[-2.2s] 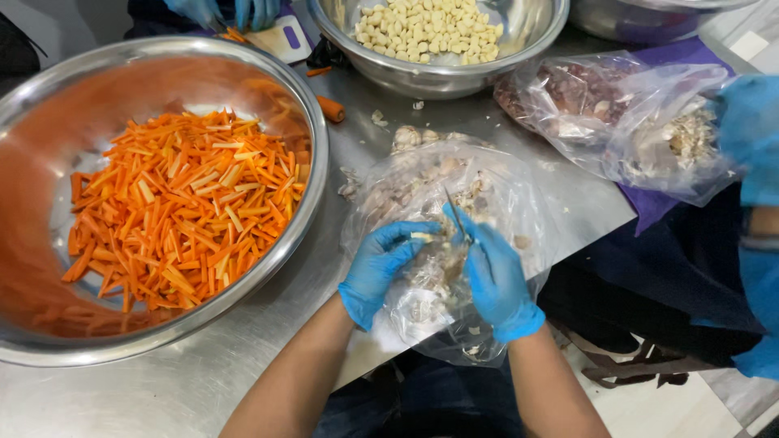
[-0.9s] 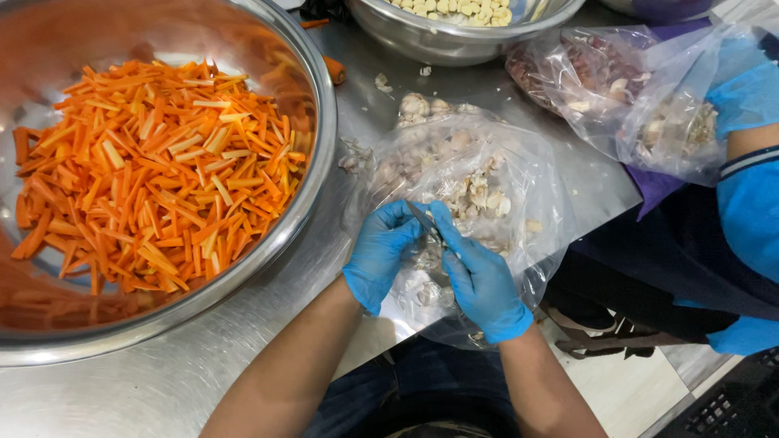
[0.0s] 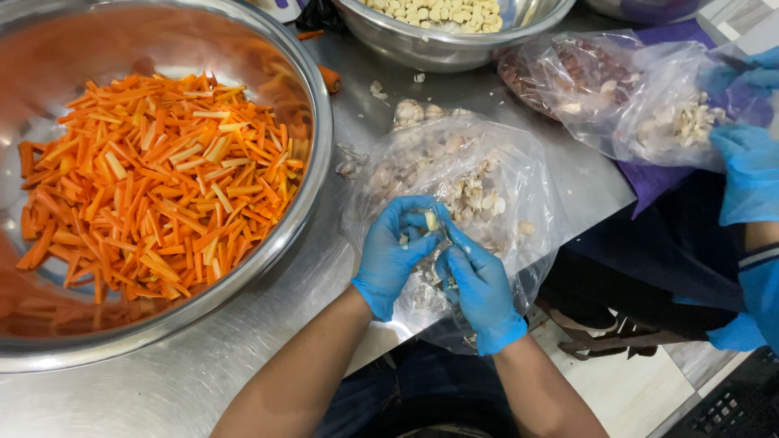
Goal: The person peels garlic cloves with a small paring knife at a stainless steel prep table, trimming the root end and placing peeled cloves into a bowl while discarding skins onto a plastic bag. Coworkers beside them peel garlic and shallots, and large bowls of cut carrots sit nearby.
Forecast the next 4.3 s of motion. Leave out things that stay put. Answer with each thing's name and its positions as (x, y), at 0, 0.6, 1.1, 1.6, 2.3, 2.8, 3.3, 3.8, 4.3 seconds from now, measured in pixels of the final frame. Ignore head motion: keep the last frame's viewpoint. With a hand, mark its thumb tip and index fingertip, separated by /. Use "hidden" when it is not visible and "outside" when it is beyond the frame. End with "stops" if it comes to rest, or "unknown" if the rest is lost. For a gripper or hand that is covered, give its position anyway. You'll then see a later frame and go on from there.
small steel paring knife: (448, 238) (479, 224) (447, 246) (453, 243) (439, 238) (452, 234) (444, 240) (453, 237) (460, 248)
left hand: (437, 241)/(433, 205) (422, 226)/(425, 206) (434, 247)/(433, 238) (431, 233)/(435, 228) (430, 238)/(431, 232) (433, 234)/(435, 227) (435, 242)/(433, 230) (433, 236)/(437, 223) (433, 237)/(440, 215)
right hand: (452, 251)/(446, 221) (470, 244)/(478, 197) (454, 262)/(447, 211) (457, 260)/(446, 221) (445, 258)/(445, 211) (454, 251)/(445, 221) (451, 263)/(440, 224) (462, 255)/(446, 238) (471, 252)/(450, 244)

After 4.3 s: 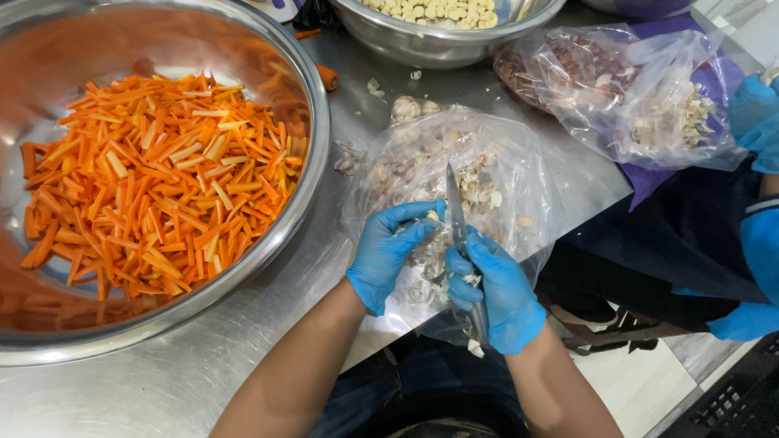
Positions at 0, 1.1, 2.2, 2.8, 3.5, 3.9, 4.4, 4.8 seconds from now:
small steel paring knife: (460, 237) (441, 236) (446, 237) (457, 238) (445, 230) (458, 218) (478, 212) (511, 212)
left hand: (433, 227)/(440, 205) (433, 241)/(436, 222) (434, 240)/(435, 229) (427, 220)/(427, 209) (428, 229)/(428, 219) (420, 213)/(424, 205) outside (457, 144)/(468, 131)
right hand: (471, 241)/(450, 234) (454, 260)/(448, 210) (455, 264)/(447, 220) (465, 241)/(449, 213) (457, 255)/(447, 205) (467, 234)/(458, 219) (484, 226)/(465, 216) (513, 227)/(485, 215)

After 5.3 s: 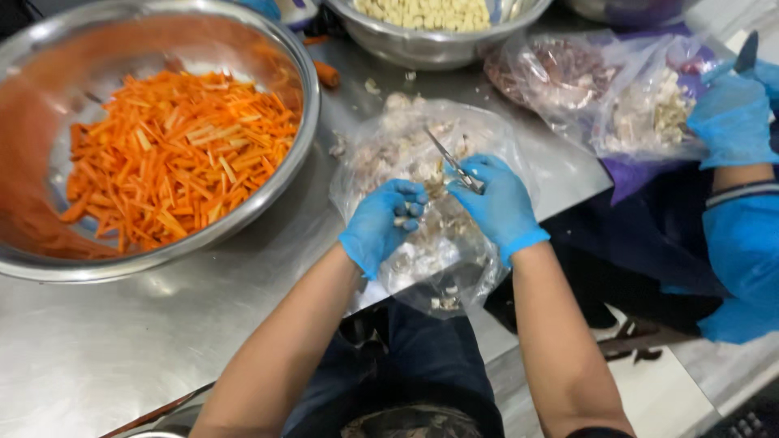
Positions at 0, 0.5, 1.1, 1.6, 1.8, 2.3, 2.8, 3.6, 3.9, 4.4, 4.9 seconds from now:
small steel paring knife: (460, 173) (475, 163) (459, 156) (468, 171) (495, 149) (455, 172) (465, 183) (444, 183) (442, 176) (438, 190) (433, 194)
garlic clove: hidden hidden hidden hidden (434, 172) (440, 178) (447, 178) (446, 186) (441, 187) (428, 179) (424, 183)
clear plastic bag with garlic and skins: (428, 198) (418, 202) (422, 188) (423, 196) (398, 169) stops
left hand: (408, 204)/(419, 187) (427, 264)/(427, 240) (438, 246)/(453, 231) (396, 183)/(421, 172) (439, 180)/(451, 179) (435, 180)/(444, 171) (440, 182)/(444, 174) (432, 195)/(435, 187) (432, 196)/(435, 189) (419, 185)/(425, 177) (413, 185)/(422, 176)
right hand: (456, 183)/(460, 167) (470, 185)/(469, 175) (460, 177)/(469, 178) (472, 191)/(470, 151) (479, 171)/(470, 170) (444, 157)/(435, 156) (453, 165)/(439, 169) (449, 194)/(446, 196) (445, 188)/(444, 193) (443, 198)/(438, 177) (434, 213)/(432, 185)

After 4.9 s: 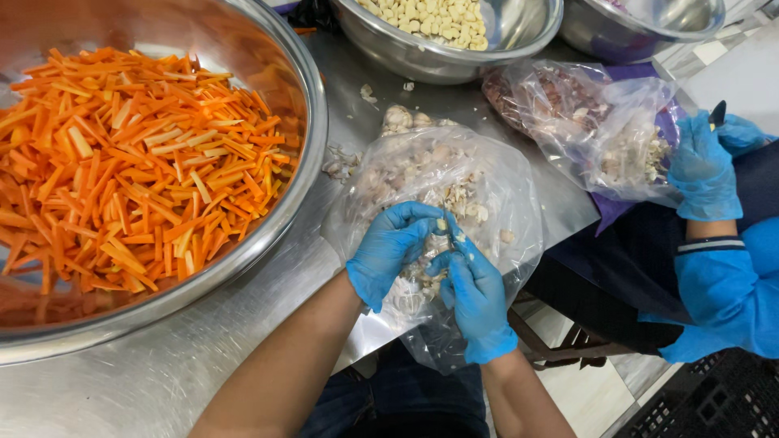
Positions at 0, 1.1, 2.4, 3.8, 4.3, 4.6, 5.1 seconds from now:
small steel paring knife: (453, 237) (461, 261) (451, 250) (458, 249) stops
left hand: (429, 225)/(440, 217) (442, 240)/(447, 224) (438, 246)/(441, 237) (441, 243)/(448, 228) (438, 243)/(443, 229) (439, 246)/(446, 229) (442, 242)/(448, 225)
right hand: (454, 259)/(450, 226) (468, 261)/(455, 242) (455, 270)/(457, 233) (462, 267)/(454, 240) (457, 274)/(455, 233) stops

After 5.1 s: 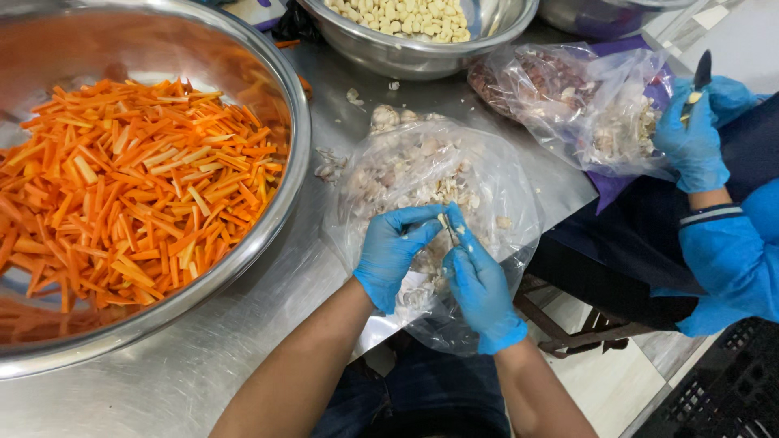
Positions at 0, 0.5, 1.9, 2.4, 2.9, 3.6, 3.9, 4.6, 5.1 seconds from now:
small steel paring knife: (454, 238) (448, 239) (464, 243) (469, 236) (491, 231) (466, 208) (441, 223) (434, 237) (441, 233)
garlic clove: (442, 219) (436, 224) (423, 214) hidden hidden hidden hidden hidden hidden
garlic clove: hidden hidden hidden hidden hidden (422, 210) (432, 224) (437, 238) (440, 244)
left hand: (437, 228)/(441, 211) (433, 234)/(435, 223) (414, 214)/(425, 203) (438, 210)/(447, 183) (433, 158)/(433, 133) (414, 219)/(420, 206) (420, 227)/(421, 214) (431, 247)/(426, 237) (429, 246)/(428, 237)
right hand: (452, 256)/(452, 215) (450, 259)/(447, 219) (469, 243)/(460, 237) (471, 249)/(462, 223) (495, 233)/(475, 235) (461, 228)/(449, 204) (450, 242)/(445, 202) (443, 250)/(444, 222) (448, 251)/(439, 241)

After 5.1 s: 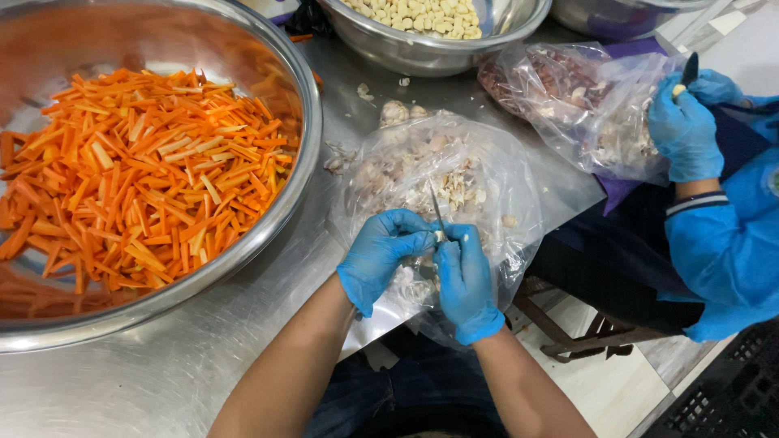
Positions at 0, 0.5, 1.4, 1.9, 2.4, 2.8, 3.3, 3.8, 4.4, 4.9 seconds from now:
small steel paring knife: (441, 225) (453, 233) (439, 232) (439, 238) (437, 248) (438, 238) (432, 232) (420, 237) (416, 241) (437, 234)
garlic clove: (439, 236) (440, 247) (430, 222) (427, 220) (427, 224) (427, 227) (418, 227) (403, 224) (404, 228) (422, 218)
left hand: (428, 238)/(427, 229) (430, 244)/(434, 235) (426, 229)/(429, 221) (424, 229)/(426, 218) (423, 233)/(427, 221) (416, 228)/(424, 220) (415, 224)/(418, 214) (409, 223)/(414, 218) (407, 224)/(408, 220) (423, 234)/(425, 212)
right hand: (446, 243)/(438, 233) (459, 246)/(445, 244) (445, 256)/(442, 219) (446, 251)/(433, 219) (443, 255)/(428, 227) (445, 262)/(441, 213) (435, 253)/(438, 215) (432, 256)/(426, 215) (428, 260)/(420, 224) (442, 251)/(434, 221)

